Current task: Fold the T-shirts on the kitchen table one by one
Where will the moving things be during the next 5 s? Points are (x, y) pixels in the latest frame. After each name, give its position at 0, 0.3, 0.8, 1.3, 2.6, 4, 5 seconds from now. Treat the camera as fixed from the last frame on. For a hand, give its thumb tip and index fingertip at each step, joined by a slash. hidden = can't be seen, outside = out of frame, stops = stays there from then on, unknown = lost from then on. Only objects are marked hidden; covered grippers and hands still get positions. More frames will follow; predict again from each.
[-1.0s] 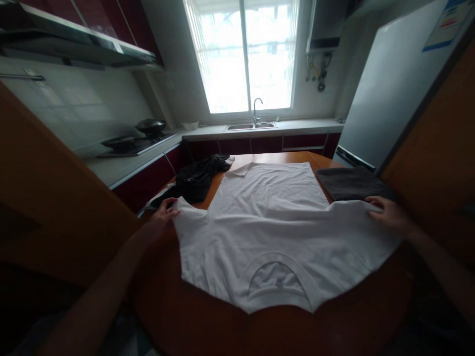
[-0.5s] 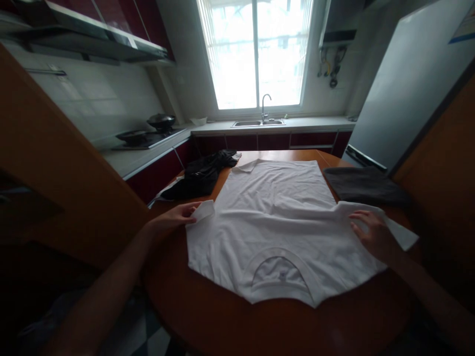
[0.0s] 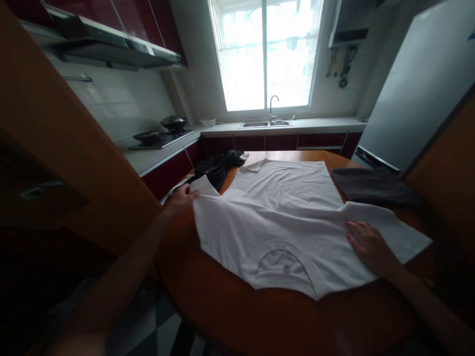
white T-shirt: (285, 220) (283, 219) (283, 219) (285, 222) (279, 219) (281, 217) (282, 201)
left hand: (202, 193)/(198, 191) (205, 204)/(208, 200) (192, 207)/(188, 198) (237, 254)/(248, 234) (247, 157)/(247, 157) (256, 163)/(252, 162) (276, 241)/(284, 221)
right hand: (350, 234)/(346, 225) (350, 235)/(346, 226) (349, 236)/(344, 227) (339, 273)/(328, 247) (309, 184)/(307, 182) (306, 162)/(314, 162) (293, 229)/(289, 211)

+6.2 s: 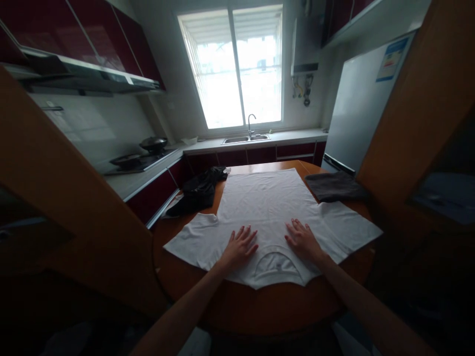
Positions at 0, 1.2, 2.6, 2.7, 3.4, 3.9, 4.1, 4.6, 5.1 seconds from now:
left hand: (256, 246)/(257, 232) (250, 248)/(253, 233) (262, 281)/(265, 252) (262, 283)/(265, 253) (188, 244)/(190, 236) (170, 247)/(166, 249) (171, 248)/(169, 250) (210, 212)/(210, 209) (234, 216)/(240, 215)
right hand: (287, 236)/(286, 225) (287, 235)/(284, 224) (289, 255)/(285, 240) (290, 256)/(286, 241) (293, 259)/(289, 245) stops

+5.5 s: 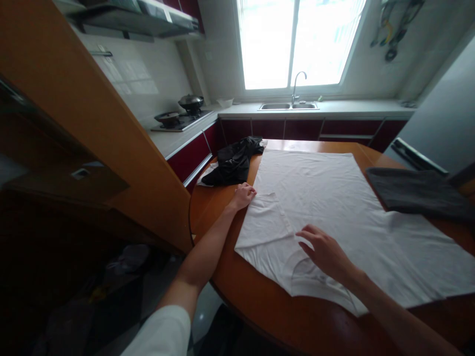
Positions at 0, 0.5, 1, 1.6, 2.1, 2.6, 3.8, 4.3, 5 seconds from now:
left hand: (255, 191)/(255, 193) (254, 194)/(255, 194) (268, 193)/(268, 193) (269, 193)/(272, 194) (279, 203)/(282, 197) (277, 199)/(277, 190) (284, 206)/(284, 194) (284, 204)/(282, 193) (276, 193)/(271, 182)
right hand: (302, 241)/(294, 237) (295, 230)/(292, 235) (293, 231)/(288, 235) (295, 227)/(288, 231) (293, 231)/(288, 232) (294, 235)/(286, 235) stops

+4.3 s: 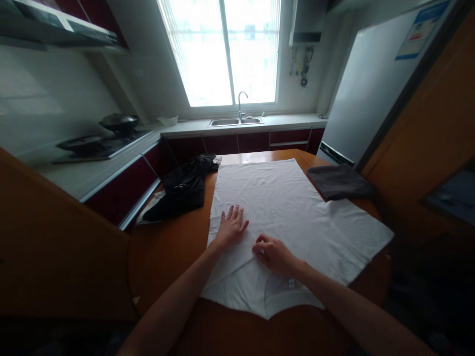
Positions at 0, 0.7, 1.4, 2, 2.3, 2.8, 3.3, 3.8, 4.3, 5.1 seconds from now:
left hand: (247, 222)/(244, 210) (237, 213)/(231, 202) (242, 218)/(239, 206) (232, 213)/(226, 205) (227, 210)/(222, 201) (235, 235)/(230, 221) (228, 252)/(227, 234) (211, 237)/(210, 219) (247, 225)/(239, 214) (246, 224)/(240, 213)
right hand: (259, 254)/(255, 257) (260, 254)/(255, 258) (259, 254)/(254, 257) (260, 254)/(254, 259) (260, 254)/(254, 258) (261, 255)/(254, 258) (260, 254)/(254, 257) (261, 254)/(255, 258) (261, 254)/(254, 258) (337, 208)/(333, 203)

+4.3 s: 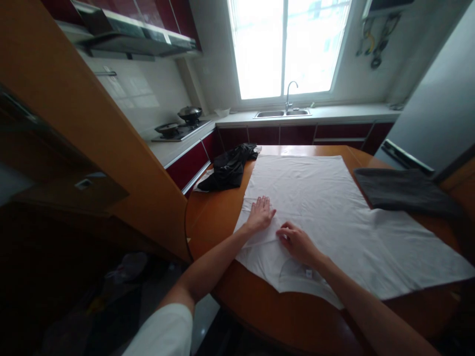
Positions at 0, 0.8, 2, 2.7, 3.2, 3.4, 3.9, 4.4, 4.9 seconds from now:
white T-shirt: (306, 208) (294, 201) (303, 200) (293, 202) (300, 201) (302, 200) (296, 200) (298, 202) (297, 205)
left hand: (274, 209)/(269, 198) (274, 208)/(270, 198) (273, 208)/(271, 198) (303, 237)/(311, 228) (330, 239)/(333, 245) (328, 238)/(333, 243) (331, 201)/(328, 199) (328, 192)/(328, 189) (266, 196)/(268, 194)
right hand: (282, 236)/(276, 238) (384, 216)/(379, 209) (353, 219)/(355, 221) (425, 255)/(407, 240) (405, 281)/(414, 263) (406, 282)/(411, 259) (402, 282)/(395, 260) (409, 268)/(405, 242) (351, 212)/(356, 202)

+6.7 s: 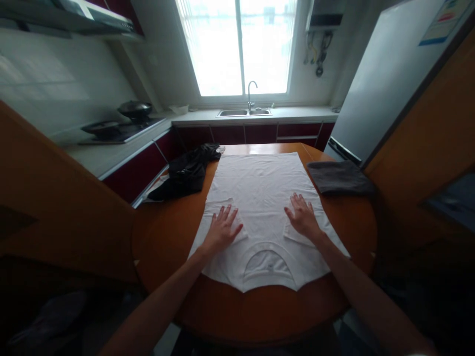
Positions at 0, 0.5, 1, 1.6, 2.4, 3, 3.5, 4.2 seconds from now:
right hand: (287, 208)/(291, 197) (278, 214)/(283, 203) (298, 203)/(312, 194) (306, 207)/(320, 199) (294, 213)/(300, 203) (293, 215)/(299, 206) stops

